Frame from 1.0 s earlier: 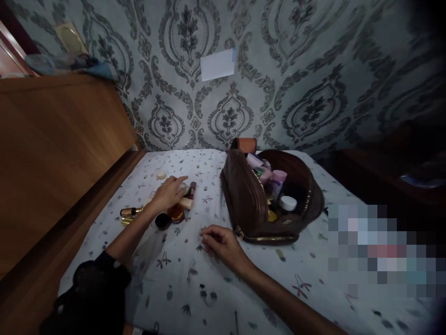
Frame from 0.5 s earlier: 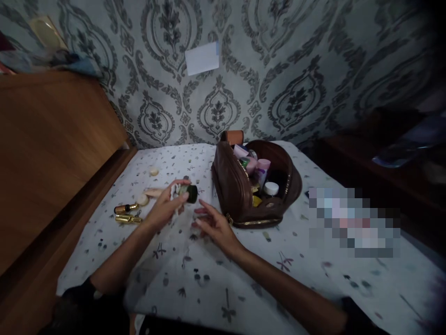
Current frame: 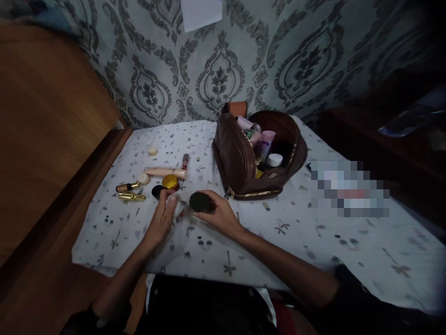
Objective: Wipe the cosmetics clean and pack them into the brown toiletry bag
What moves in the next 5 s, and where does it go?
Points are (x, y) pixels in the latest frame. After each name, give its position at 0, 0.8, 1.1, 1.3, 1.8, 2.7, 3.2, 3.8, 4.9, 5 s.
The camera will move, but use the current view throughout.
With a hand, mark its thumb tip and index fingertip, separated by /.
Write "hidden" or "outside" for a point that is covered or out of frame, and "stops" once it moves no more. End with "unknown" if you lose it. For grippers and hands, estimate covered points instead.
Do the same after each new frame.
small jar with dark green lid: (200, 202) (204, 211) (197, 211) (195, 212) (199, 202) (192, 215) (191, 225) (201, 217) (227, 218) (225, 215)
white wipe: (172, 200) (200, 211) (189, 214) (183, 211) (187, 210) (176, 219) (182, 243) (185, 227) (209, 210) (208, 208)
left hand: (174, 194)/(177, 195) (192, 220)/(203, 226) (181, 218)/(189, 223) (178, 212)/(183, 213) (183, 219)/(189, 215) (193, 226)/(182, 201) (183, 218)/(193, 215) (189, 202)/(190, 199) (220, 209)/(209, 205) (217, 209)/(207, 204)
right hand: (192, 212)/(194, 195) (193, 220)/(190, 205) (189, 224)/(188, 205) (187, 227)/(187, 205) (193, 213)/(194, 200) (192, 232)/(191, 207) (190, 235)/(185, 213) (205, 233)/(204, 203) (234, 218)/(231, 200) (234, 215)/(228, 202)

